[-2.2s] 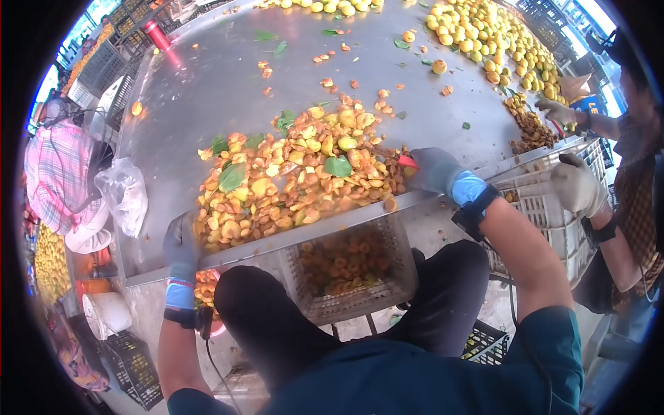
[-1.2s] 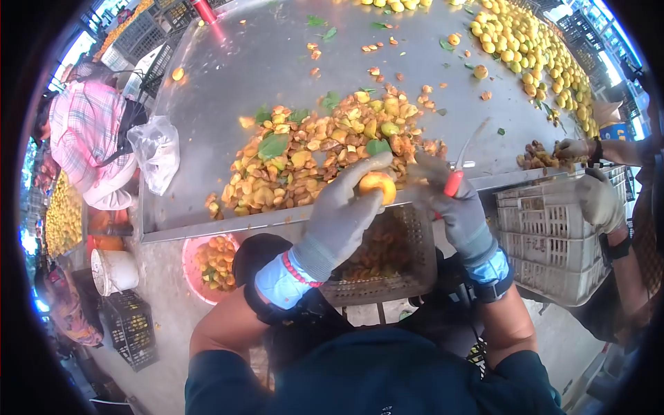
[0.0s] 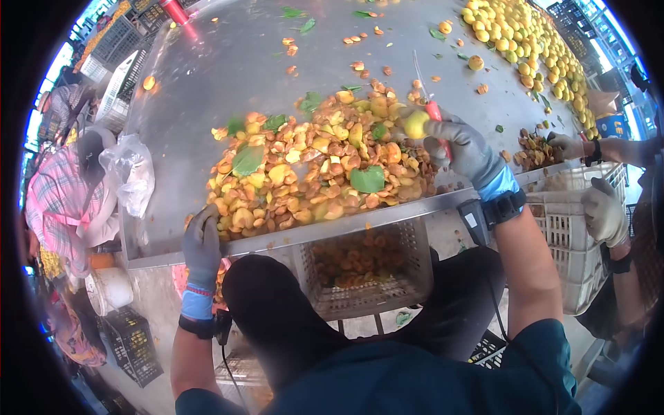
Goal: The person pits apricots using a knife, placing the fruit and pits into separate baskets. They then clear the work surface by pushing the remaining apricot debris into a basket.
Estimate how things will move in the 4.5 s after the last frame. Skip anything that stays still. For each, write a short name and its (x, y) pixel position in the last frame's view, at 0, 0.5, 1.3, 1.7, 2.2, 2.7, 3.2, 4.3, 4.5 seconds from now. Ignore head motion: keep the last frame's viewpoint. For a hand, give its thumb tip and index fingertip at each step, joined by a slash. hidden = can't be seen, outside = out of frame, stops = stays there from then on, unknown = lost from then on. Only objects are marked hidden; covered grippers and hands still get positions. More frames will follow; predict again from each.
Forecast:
red-handled curved knife: (428, 101) (502, 177) (518, 244) (465, 139) (469, 143) stops
yellow-green apricot: (416, 124) (495, 207) hidden hidden hidden hidden hidden hidden hidden
pile of apricot pits and scraps: (316, 166) (316, 166) (316, 166) (316, 166) (315, 183) (321, 206) (321, 206) (313, 145) (298, 176)
left hand: (209, 221)/(212, 210) (194, 217)/(195, 205) (198, 211)/(200, 202) (192, 221)/(188, 207) (197, 213)/(199, 206) (194, 210)/(197, 201) (196, 211)/(196, 204) (235, 221)/(223, 210) (198, 275)/(176, 260)
right hand: (430, 116)/(412, 121) (500, 217)/(491, 199) (516, 272)/(520, 255) (465, 139)/(475, 128) (361, 93)/(352, 77) (349, 54)/(343, 46) (256, 63)/(252, 60) (209, 207)/(212, 204) (195, 208)/(197, 200)

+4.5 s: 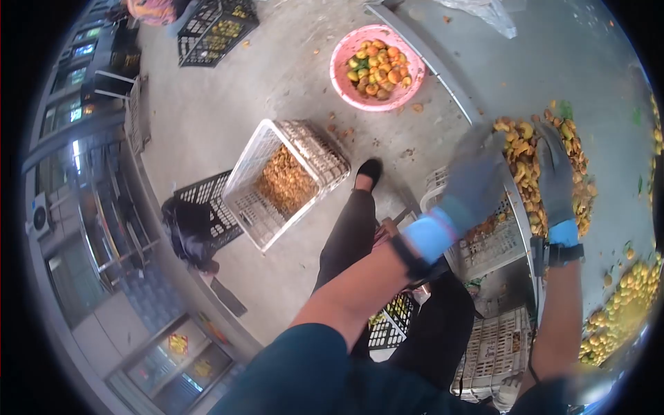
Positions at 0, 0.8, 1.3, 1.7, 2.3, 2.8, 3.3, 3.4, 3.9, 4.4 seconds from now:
white basket of apricot halves: (479, 228) (479, 213) (511, 224) (516, 255) (515, 291) stops
white basket of apricot pits: (283, 182) (283, 182) (287, 173) (282, 166) (334, 169) (411, 180) (402, 172) stops
wooden folding stool with pink woven seat: (403, 270) (403, 270) (403, 270) (403, 270) (406, 281) (403, 288) stops
bunch of green leaves: (554, 143) (554, 143) (554, 143) (554, 143) (554, 143) (554, 143) (554, 143) (549, 167) (552, 149) (515, 188)
left hand: (493, 168)/(496, 136) (325, 198)/(325, 192) (292, 177)/(295, 169) (290, 183)/(290, 177) (389, 205)/(393, 205) (499, 242)/(502, 239) (551, 148)/(554, 124) (558, 158)/(561, 136) (555, 162)/(552, 151) (526, 200)/(531, 194)
right hand: (540, 143)/(536, 129) (436, 243)/(447, 229) (492, 270)/(493, 262) (479, 302)/(486, 296) (442, 289)/(445, 281) (501, 313)/(506, 305) (562, 262)/(575, 253) (556, 247)/(565, 240) (555, 194)/(561, 185) (523, 217)/(543, 192)

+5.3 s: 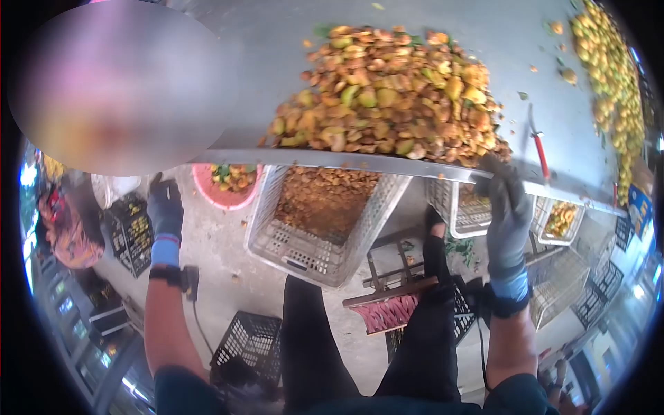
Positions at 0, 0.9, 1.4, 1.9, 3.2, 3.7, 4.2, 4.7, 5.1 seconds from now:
pile of apricot pits and scraps: (389, 99) (391, 88) (402, 84) (384, 92) (358, 144) (370, 133) (384, 83) (367, 134) (345, 153)
left hand: (173, 185)/(166, 173) (302, 101)/(298, 88) (318, 109)/(310, 84) (348, 119)/(349, 100) (331, 113)/(342, 101) (297, 102)/(286, 93) (394, 1)/outside (361, 96)/(352, 104) (337, 165)/(334, 159)
right hand: (493, 180)/(490, 159) (449, 110)/(466, 112) (457, 104)/(474, 108) (385, 113)/(376, 109) (370, 121)/(365, 107) (449, 127)/(459, 115) (434, 8)/outside (379, 98)/(370, 86) (354, 154)/(347, 135)

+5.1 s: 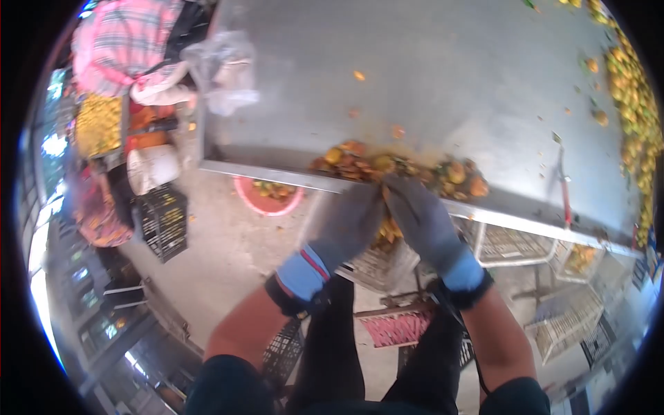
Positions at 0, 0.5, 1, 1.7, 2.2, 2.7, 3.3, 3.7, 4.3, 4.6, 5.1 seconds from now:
pile of apricot pits and scraps: (389, 192) (406, 169) (387, 213) (393, 169) (378, 227) (368, 222) stops
left hand: (381, 203)/(379, 196) (377, 142)/(370, 138) (366, 193)/(372, 182) (367, 145)/(370, 137) (368, 200)/(375, 193) (299, 141)/(297, 141) (296, 137)/(297, 138) (291, 136)/(296, 135) (290, 133)/(293, 134) (294, 134)/(293, 136) (374, 155)/(370, 154)
right hand: (397, 197)/(393, 178) (443, 168)/(445, 157) (406, 198)/(401, 185) (454, 142)/(451, 135) (381, 214)/(372, 198) (404, 176)/(390, 162) (387, 130)/(378, 117) (394, 68)/(384, 51) (371, 177)/(364, 178) (375, 234)/(362, 227) (371, 164)/(367, 165)

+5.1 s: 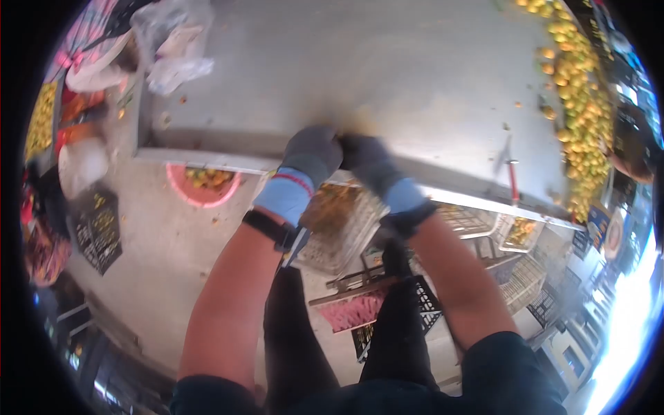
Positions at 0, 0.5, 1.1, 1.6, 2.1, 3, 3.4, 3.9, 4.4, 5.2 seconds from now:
left hand: (334, 137)/(328, 136) (247, 213)/(252, 200) (278, 256)/(283, 246) (258, 259)/(266, 251) (247, 264)/(254, 258) (263, 354)/(265, 337) (229, 351)/(233, 341) (130, 307)/(137, 300) (140, 345)/(144, 340) (101, 317)/(107, 311)
right hand: (333, 147)/(327, 148) (456, 178)/(455, 164) (291, 147)/(299, 149) (414, 172)/(417, 160) (232, 221)/(227, 215) (462, 295)/(453, 248) (572, 246)/(563, 228) (531, 372)/(530, 361) (567, 336)/(567, 322) (468, 390)/(465, 379)

